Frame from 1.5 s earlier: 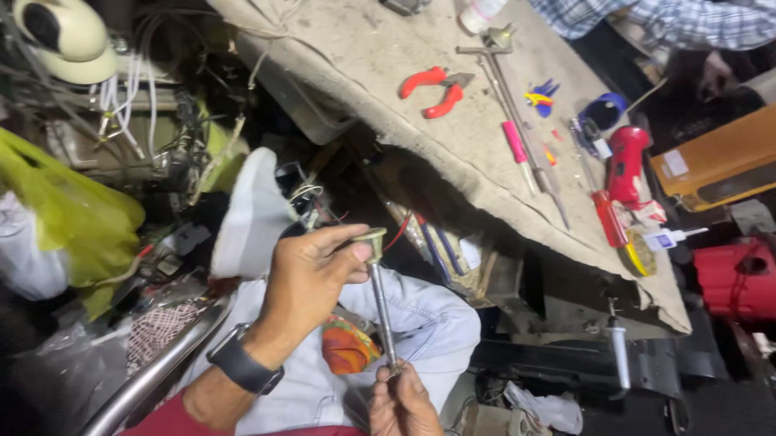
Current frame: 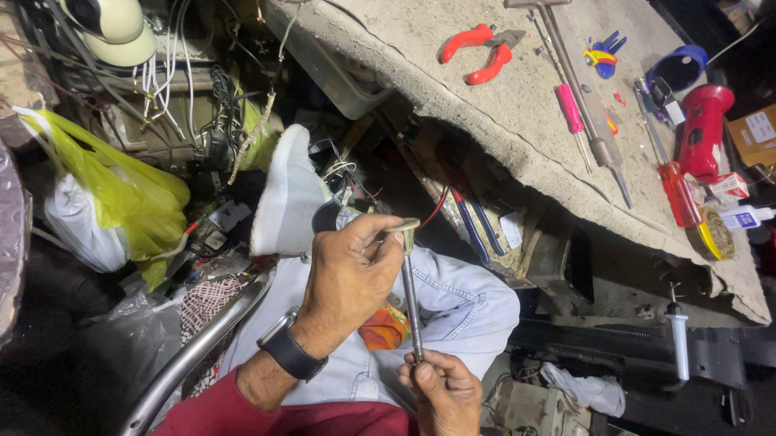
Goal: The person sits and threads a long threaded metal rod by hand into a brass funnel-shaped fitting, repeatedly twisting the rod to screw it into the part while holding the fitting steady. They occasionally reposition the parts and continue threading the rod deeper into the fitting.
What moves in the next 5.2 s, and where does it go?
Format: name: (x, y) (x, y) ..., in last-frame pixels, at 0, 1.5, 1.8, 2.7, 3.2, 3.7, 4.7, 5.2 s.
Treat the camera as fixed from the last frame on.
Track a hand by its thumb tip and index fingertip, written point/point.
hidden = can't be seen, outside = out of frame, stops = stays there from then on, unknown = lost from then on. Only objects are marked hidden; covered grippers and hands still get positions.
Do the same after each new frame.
metal rod with brass funnel-shaped fitting: (411, 294) (417, 291) (402, 289) (335, 265) (340, 291) (333, 289) (335, 277) (443, 294)
dark blue smartphone: (578, 262) (578, 262) (578, 262) (624, 287) (604, 292) (613, 290) (594, 274) (594, 274)
left hand: (400, 237)/(401, 225) (398, 235)/(411, 208) (387, 236)/(390, 218) (343, 258)/(339, 251) (344, 268)/(344, 259) (336, 266)/(335, 258) (337, 251)/(334, 253) (432, 240)/(430, 230)
right hand: (426, 369)/(424, 355) (442, 367)/(438, 354) (422, 372)/(420, 361) (586, 300)/(631, 307) (555, 311)/(608, 311) (582, 305)/(621, 309) (587, 313)/(636, 301) (490, 365)/(448, 348)

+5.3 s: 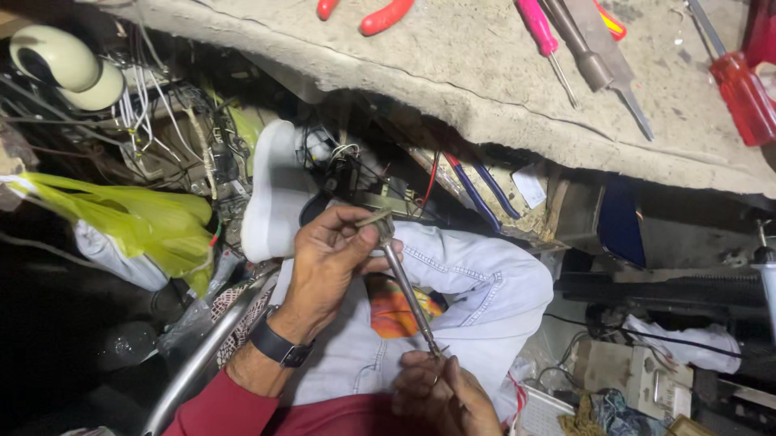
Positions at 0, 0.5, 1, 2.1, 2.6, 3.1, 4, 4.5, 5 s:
metal rod with brass funnel-shaped fitting: (406, 288) (384, 309) (375, 314) (393, 313) (388, 320) (392, 317) (380, 308) (397, 311) (394, 303)
left hand: (371, 229)/(374, 218) (330, 254)/(342, 236) (301, 269)/(320, 235) (330, 273)/(347, 246) (329, 271)/(346, 244) (351, 293)/(365, 232) (339, 288)/(346, 222) (357, 294)/(360, 230) (377, 313)/(405, 257)
right hand: (461, 356)/(415, 349) (452, 381)/(406, 381) (411, 391)/(412, 375) (422, 384)/(411, 369) (411, 404)/(418, 364) (431, 375)/(398, 371) (447, 392)/(414, 356) (424, 382)/(423, 361) (418, 373)/(420, 354)

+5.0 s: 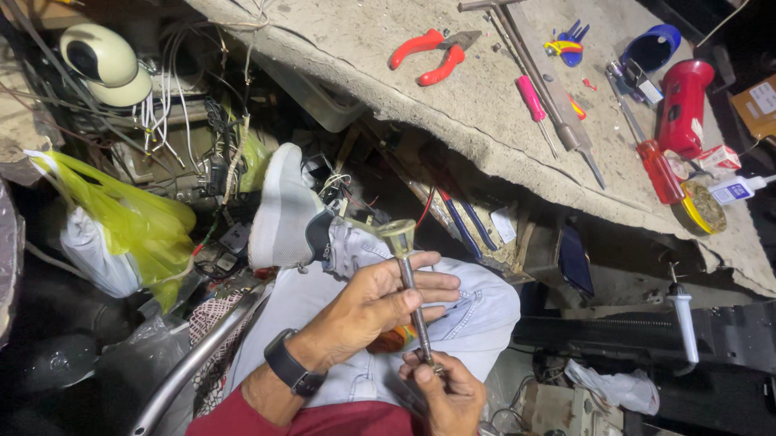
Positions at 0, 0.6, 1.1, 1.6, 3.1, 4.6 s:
metal rod with brass funnel-shaped fitting: (412, 298) (415, 296) (415, 293) (411, 282) (421, 294) (408, 290)
left hand: (420, 290)/(435, 254) (428, 296)/(415, 286) (419, 281)/(419, 279) (413, 272)/(418, 262) (427, 287)/(420, 280) (410, 273)/(410, 268)
right hand: (420, 369)/(420, 353) (417, 364)/(426, 347) (439, 369)/(416, 368) (410, 361)/(433, 325) (438, 362)/(424, 350) (430, 362)/(431, 356)

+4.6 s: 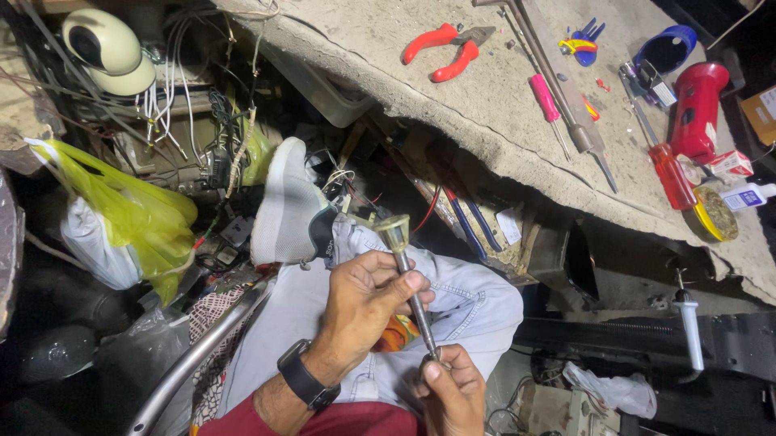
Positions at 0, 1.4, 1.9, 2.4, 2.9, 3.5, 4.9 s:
metal rod with brass funnel-shaped fitting: (412, 292) (328, 242) (279, 217) (291, 227) (300, 231) (305, 232) (307, 231)
left hand: (416, 276)/(416, 271) (282, 182)/(319, 202) (200, 147)/(252, 180) (211, 162)/(266, 198) (222, 161)/(273, 196) (235, 165)/(284, 200) (239, 161)/(291, 195)
right hand: (433, 366)/(434, 359) (358, 296)/(372, 289) (327, 289)/(339, 277) (341, 299)/(348, 287) (344, 309)/(353, 287) (345, 297)/(348, 295) (334, 305)/(352, 287)

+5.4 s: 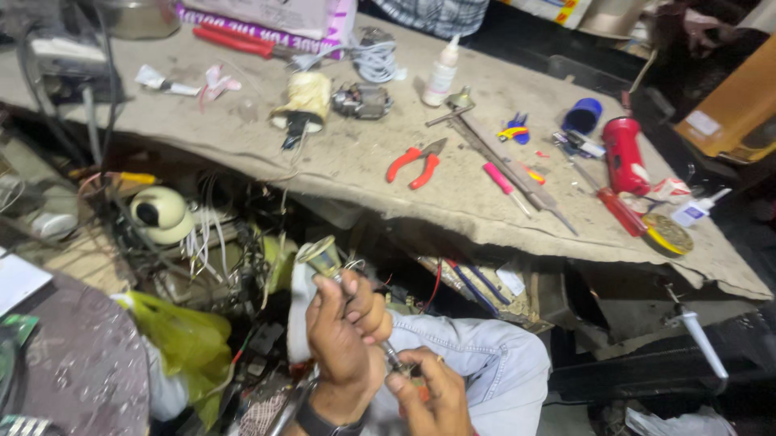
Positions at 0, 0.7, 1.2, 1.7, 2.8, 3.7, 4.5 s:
metal rod with brass funnel-shaped fitting: (361, 315) (382, 319) (376, 313) (373, 316) (363, 312) (375, 311) (380, 319)
left hand: (312, 275)/(350, 291) (333, 269)/(368, 291) (333, 271)/(366, 293) (331, 275)/(368, 293) (312, 271)/(351, 287) (334, 264)/(369, 282) (342, 270)/(378, 288)
right hand: (400, 377)/(398, 360) (431, 361)/(405, 368) (431, 371)/(406, 378) (409, 382)/(410, 369) (391, 371)/(407, 357) (409, 386)/(411, 379) (406, 400)/(409, 395)

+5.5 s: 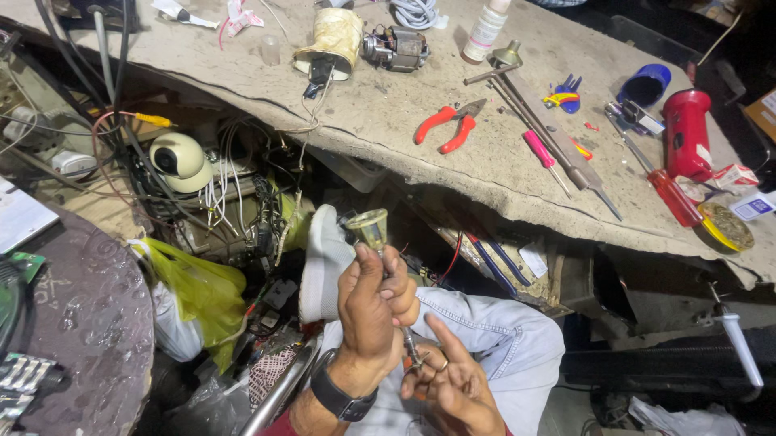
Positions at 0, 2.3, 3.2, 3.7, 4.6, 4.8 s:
metal rod with brass funnel-shaped fitting: (393, 293) (405, 304) (397, 295) (432, 296) stops
left hand: (354, 243)/(390, 266) (374, 249)/(404, 278) (375, 244)/(404, 270) (446, 274)/(442, 241) (457, 289)/(442, 249) (454, 289)/(444, 246)

